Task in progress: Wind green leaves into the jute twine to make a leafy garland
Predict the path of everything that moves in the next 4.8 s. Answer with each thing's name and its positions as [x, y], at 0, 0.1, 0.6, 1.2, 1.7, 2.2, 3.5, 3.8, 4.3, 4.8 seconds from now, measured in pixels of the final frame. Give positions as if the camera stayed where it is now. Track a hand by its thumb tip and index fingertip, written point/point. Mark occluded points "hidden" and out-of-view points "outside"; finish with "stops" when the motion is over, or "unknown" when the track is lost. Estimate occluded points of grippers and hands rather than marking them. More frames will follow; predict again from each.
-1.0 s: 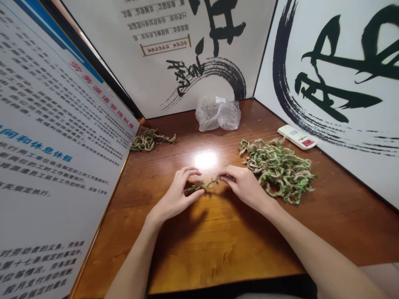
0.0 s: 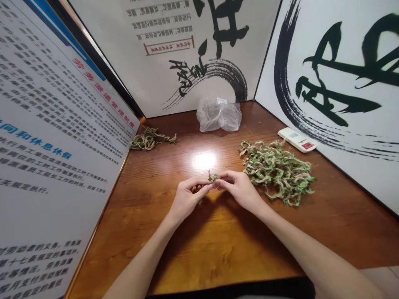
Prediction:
left hand: [213, 186]/[215, 185] [213, 187]/[214, 185] [210, 185]/[209, 182] [208, 182]/[208, 180] [207, 181]/[204, 176] [207, 183]/[206, 186] [212, 185]/[210, 183] [210, 185]/[213, 187] [213, 190]/[215, 190] [213, 188]/[210, 189]
right hand: [214, 181]/[213, 184] [214, 181]/[211, 184] [214, 180]/[210, 183] [213, 184]/[211, 186] [213, 184]/[208, 184] [215, 183]/[211, 186] [216, 180]/[211, 183] [218, 178]/[215, 180] [218, 176]/[216, 179] [220, 173]/[219, 176]

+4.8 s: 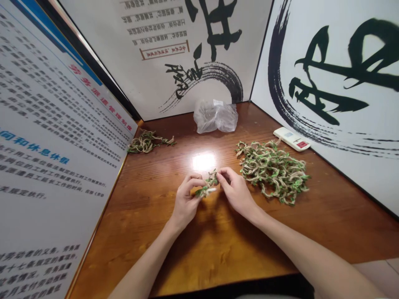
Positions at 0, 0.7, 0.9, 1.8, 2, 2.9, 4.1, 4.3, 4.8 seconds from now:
jute twine with green leaves: [208, 184] [201, 178] [196, 176] [201, 182] [203, 186] [206, 185] [204, 181] [208, 183] [209, 179]
left hand: [210, 189]/[207, 190] [201, 178]/[195, 179] [194, 173]/[188, 175] [201, 183]/[196, 168] [205, 186]/[210, 185] [209, 189]/[206, 187] [203, 182]/[198, 181] [204, 183]/[203, 181] [209, 185]/[210, 178]
right hand: [217, 174]/[216, 177] [214, 177]/[213, 180] [214, 178]/[209, 176] [216, 177]/[213, 180] [211, 183]/[207, 179] [212, 181]/[207, 182] stops

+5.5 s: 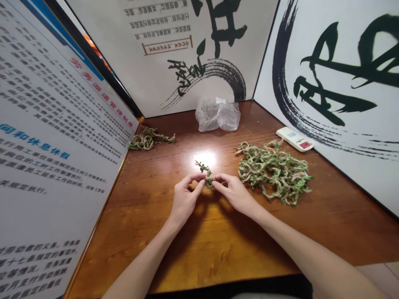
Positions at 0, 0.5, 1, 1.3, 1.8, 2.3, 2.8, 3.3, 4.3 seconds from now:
jute twine with green leaves: [206, 174] [209, 178] [211, 178] [212, 177] [213, 179] [211, 179] [214, 178] [214, 180] [219, 184]
left hand: [205, 180]/[206, 176] [205, 181]/[203, 179] [205, 181]/[206, 181] [211, 183]/[211, 181] [209, 184]/[212, 178] [211, 183]/[208, 180] [211, 184]/[210, 183] [213, 185]/[210, 185] [214, 191]/[214, 192]
right hand: [211, 182]/[206, 182] [212, 181]/[210, 178] [213, 180]/[213, 173] [213, 181]/[213, 175] [215, 177]/[212, 179] [215, 179]/[210, 177] [216, 175]/[213, 177] [216, 175]/[213, 177] [219, 172]/[216, 174]

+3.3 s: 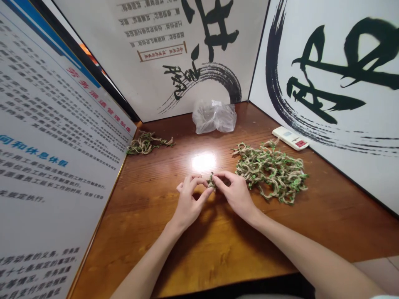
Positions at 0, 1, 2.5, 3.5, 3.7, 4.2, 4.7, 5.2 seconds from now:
jute twine with green leaves: [211, 182] [217, 186] [190, 176] [202, 174] [205, 178] [210, 181] [200, 186] [204, 181]
left hand: [211, 187]/[208, 188] [211, 193]/[211, 194] [179, 172]/[178, 174] [191, 177]/[193, 181] [194, 179]/[198, 187] [211, 191]/[215, 188] [206, 189]/[209, 185] [205, 187]/[197, 180]
right hand: [213, 177]/[211, 179] [216, 174]/[214, 176] [216, 176]/[214, 181] [220, 173]/[220, 173] [218, 173]/[217, 174] [213, 177]/[213, 181] [206, 189]/[203, 189] [210, 180]/[209, 184]

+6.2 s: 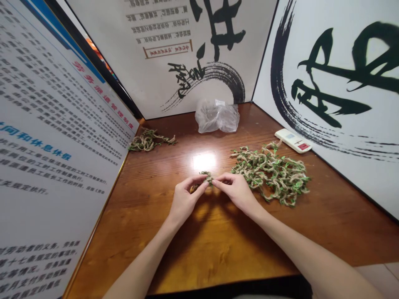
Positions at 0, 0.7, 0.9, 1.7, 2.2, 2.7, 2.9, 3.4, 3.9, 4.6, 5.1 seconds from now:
jute twine with green leaves: [206, 179] [205, 179] [209, 177] [212, 186] [222, 192] [197, 177] [193, 175] [196, 179] [202, 178] [209, 185] [202, 186]
left hand: [208, 184]/[208, 178] [202, 183]/[203, 184] [204, 183]/[207, 182] [212, 193]/[212, 201] [215, 198]/[223, 201] [190, 173]/[183, 172] [183, 169]/[179, 170] [169, 170]/[149, 163] [199, 179]/[200, 183] [213, 191]/[215, 183] [212, 189]/[207, 176]
right hand: [212, 182]/[210, 185] [209, 185]/[205, 187] [211, 182]/[208, 184] [216, 178]/[213, 180] [220, 174]/[216, 177] [216, 176]/[213, 179] [218, 176]/[215, 180] [221, 173]/[217, 175] [216, 183]/[211, 178] [214, 181]/[212, 186] [212, 180]/[211, 187]

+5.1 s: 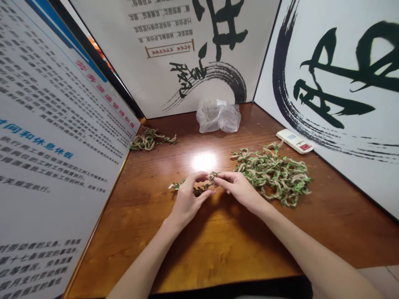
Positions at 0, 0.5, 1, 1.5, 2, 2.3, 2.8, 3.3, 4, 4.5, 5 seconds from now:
jute twine with green leaves: [203, 185] [208, 177] [203, 175] [207, 178] [206, 176] [212, 179] [210, 176] [213, 182] [212, 183] [214, 185] [211, 182]
left hand: [213, 189]/[208, 176] [208, 183]/[210, 178] [210, 183]/[209, 181] [208, 181]/[203, 179] [211, 183]/[209, 184] [215, 190]/[214, 187] [215, 189]/[204, 185] [213, 193]/[213, 192] [210, 185]/[210, 182] [213, 191]/[218, 193] [210, 184]/[206, 183]
right hand: [213, 179]/[212, 186] [213, 184]/[213, 188] [214, 182]/[211, 183] [211, 185]/[206, 186] [213, 182]/[210, 184] [217, 176]/[215, 180] [219, 174]/[216, 178] [221, 174]/[218, 180] [218, 178]/[214, 181] [216, 179]/[214, 184] [212, 183]/[208, 184]

